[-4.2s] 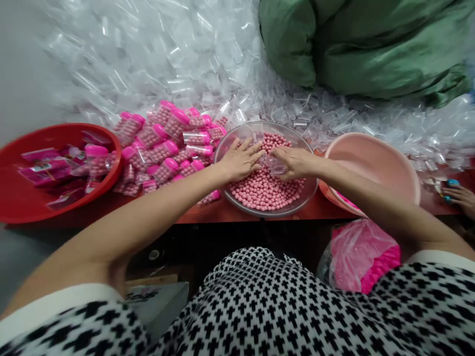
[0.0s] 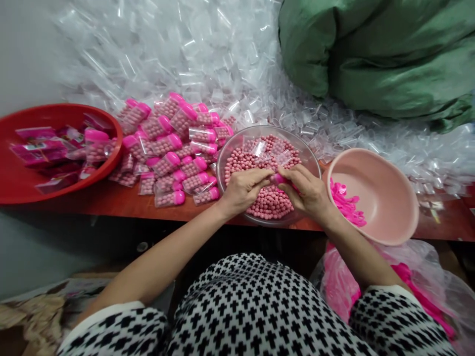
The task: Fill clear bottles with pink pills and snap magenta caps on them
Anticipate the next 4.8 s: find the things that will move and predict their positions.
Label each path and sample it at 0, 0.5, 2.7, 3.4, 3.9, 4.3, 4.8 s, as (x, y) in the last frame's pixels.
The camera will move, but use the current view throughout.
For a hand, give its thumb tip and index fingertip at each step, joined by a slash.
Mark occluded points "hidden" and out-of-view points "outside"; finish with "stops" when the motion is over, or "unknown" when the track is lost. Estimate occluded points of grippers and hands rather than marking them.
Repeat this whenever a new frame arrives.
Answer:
clear pill bottle: (266, 180) (262, 170) (87, 109) (106, 115) stops
magenta cap: (278, 178) (273, 157) hidden (117, 108) stops
clear pill bottle: hidden hidden hidden (266, 169) (273, 170) (279, 176) (273, 164)
left hand: (272, 181)/(278, 174) (266, 166)/(268, 158) (105, 100)/(97, 93) (260, 179)/(259, 172) (282, 176)/(268, 168) (285, 178)/(278, 170) (277, 163)/(272, 157)
right hand: (279, 182)/(272, 173) (303, 165)/(290, 154) (277, 165)/(278, 163) (277, 173)/(274, 169) (341, 168)/(335, 167) (284, 184)/(278, 171) (281, 184)/(281, 175)

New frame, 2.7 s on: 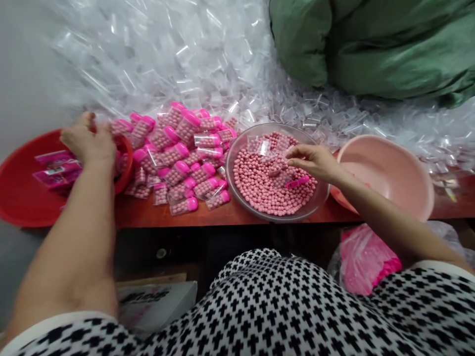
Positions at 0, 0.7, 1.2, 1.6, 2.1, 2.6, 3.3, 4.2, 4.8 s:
clear pill bottle: (96, 129) (113, 132) stops
clear pill bottle: hidden (275, 167) (292, 167) (299, 172) (294, 159) (296, 163) (288, 170) (284, 174) (282, 180)
magenta cap: hidden hidden hidden hidden hidden hidden (296, 169) (295, 169) (288, 175)
left hand: (112, 118)/(104, 112) (268, 176)/(267, 170) (292, 172)/(277, 165) (297, 174)/(288, 166) (286, 160)/(280, 154) (289, 163)/(283, 158) (290, 169)/(282, 165) (288, 176)/(288, 167) (285, 179)/(289, 176)
right hand: (285, 162)/(286, 159) (285, 169)/(281, 165) (351, 158)/(344, 157) (296, 179)/(288, 167) (292, 179)/(291, 171) (346, 169)/(342, 171) (292, 172)/(287, 168) (292, 173)/(282, 164) (292, 178)/(283, 176)

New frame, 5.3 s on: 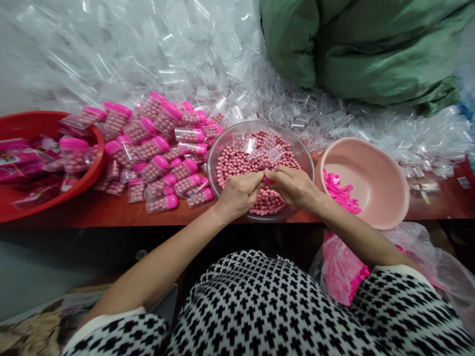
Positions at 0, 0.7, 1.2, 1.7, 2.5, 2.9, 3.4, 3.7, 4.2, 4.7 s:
clear pill bottle: (259, 182) (271, 181) (253, 176) (193, 153) (113, 122) stops
magenta cap: (266, 179) (280, 174) (258, 165) (199, 142) (119, 111) stops
left hand: (266, 183)/(271, 185) (272, 181)/(278, 172) (246, 166)/(253, 161) unknown
right hand: (271, 184)/(262, 181) (279, 169)/(267, 177) (257, 153)/(243, 170) (272, 157)/(271, 156) (275, 170)/(273, 154) (273, 177)/(272, 163) (272, 179)/(272, 164) (274, 170)/(272, 160) (272, 174)/(274, 169) (274, 166)/(268, 160)

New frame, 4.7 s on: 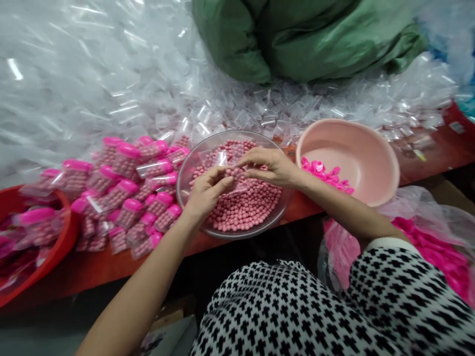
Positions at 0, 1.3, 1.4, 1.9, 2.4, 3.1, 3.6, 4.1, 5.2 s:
clear pill bottle: (236, 178) (234, 181) (237, 183) (231, 183) (233, 189) (232, 180) (226, 180) hidden (95, 158)
magenta cap: hidden hidden (333, 143) (235, 170) (240, 177) (233, 166) (227, 166) hidden (95, 145)
clear pill bottle: hidden hidden hidden hidden hidden hidden hidden (247, 163) (223, 180)
left hand: (239, 179)/(235, 173) (238, 184)/(234, 173) (239, 185)/(237, 175) (239, 192)/(240, 181) (239, 191)/(246, 190) (233, 184)/(230, 177) (225, 183)/(223, 177) unknown
right hand: (242, 178)/(235, 173) (329, 156)/(332, 162) (327, 152)/(326, 157) (240, 185)/(231, 178) (242, 190)/(225, 179) (232, 198)/(224, 161) (221, 197)/(219, 161) (249, 162)/(247, 156) (221, 196)/(225, 184)

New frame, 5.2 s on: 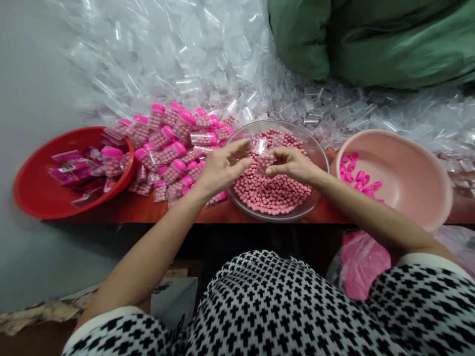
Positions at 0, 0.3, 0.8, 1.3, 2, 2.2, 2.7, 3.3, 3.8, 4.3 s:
clear pill bottle: (266, 161) (278, 155) (278, 166) (278, 164) (280, 160) (277, 162) (272, 169) (265, 175) (262, 178) (255, 168)
magenta cap: hidden hidden hidden hidden hidden hidden (344, 148) (271, 168) (268, 173) (260, 158)
left hand: (257, 159)/(255, 143) (280, 163)/(280, 156) (280, 170)/(279, 163) (275, 170)/(272, 165) (278, 161)/(271, 156) (276, 164)/(273, 155) (280, 172)/(280, 163) (271, 175)/(278, 169) (269, 178)/(278, 175) (265, 168)/(269, 162)
right hand: (262, 175)/(265, 166) (279, 172)/(275, 148) (280, 176)/(280, 166) (277, 174)/(278, 172) (362, 156)/(353, 153) (356, 169)/(348, 169) (348, 147)/(340, 141) (277, 171)/(269, 169) (276, 175)/(267, 173) (270, 155)/(264, 145)

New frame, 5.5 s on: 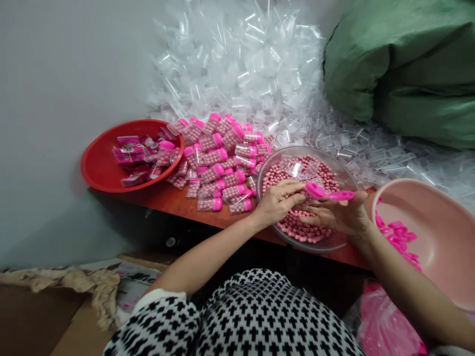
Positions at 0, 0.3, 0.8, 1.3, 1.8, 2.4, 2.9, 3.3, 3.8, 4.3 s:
clear pill bottle: (308, 198) (309, 204) (276, 163) (188, 127) (196, 128) stops
magenta cap: (315, 189) (317, 197) (282, 154) (190, 120) (196, 121) stops
clear pill bottle: hidden hidden hidden (319, 192) (309, 189) (317, 190) (310, 184) (310, 188) (314, 189) (308, 193)
magenta cap: hidden hidden hidden hidden hidden hidden hidden hidden (324, 180) (317, 187)
left hand: (304, 196)/(312, 189) (308, 200)/(315, 194) (271, 164)/(271, 155) (203, 125)/(196, 109) (304, 196)/(306, 193) (322, 198)/(310, 187) (319, 191)/(309, 179) (319, 190)/(309, 182) (318, 199)/(317, 193) (312, 197)/(318, 196)
right hand: (361, 192)/(308, 199) (321, 195)/(309, 198) (330, 166)/(302, 173) (316, 200)/(319, 195) (308, 199)/(310, 190) (317, 198)/(317, 192) (382, 197)/(374, 193) (382, 200)/(376, 198) (332, 195)/(326, 190) (321, 200)/(319, 198)

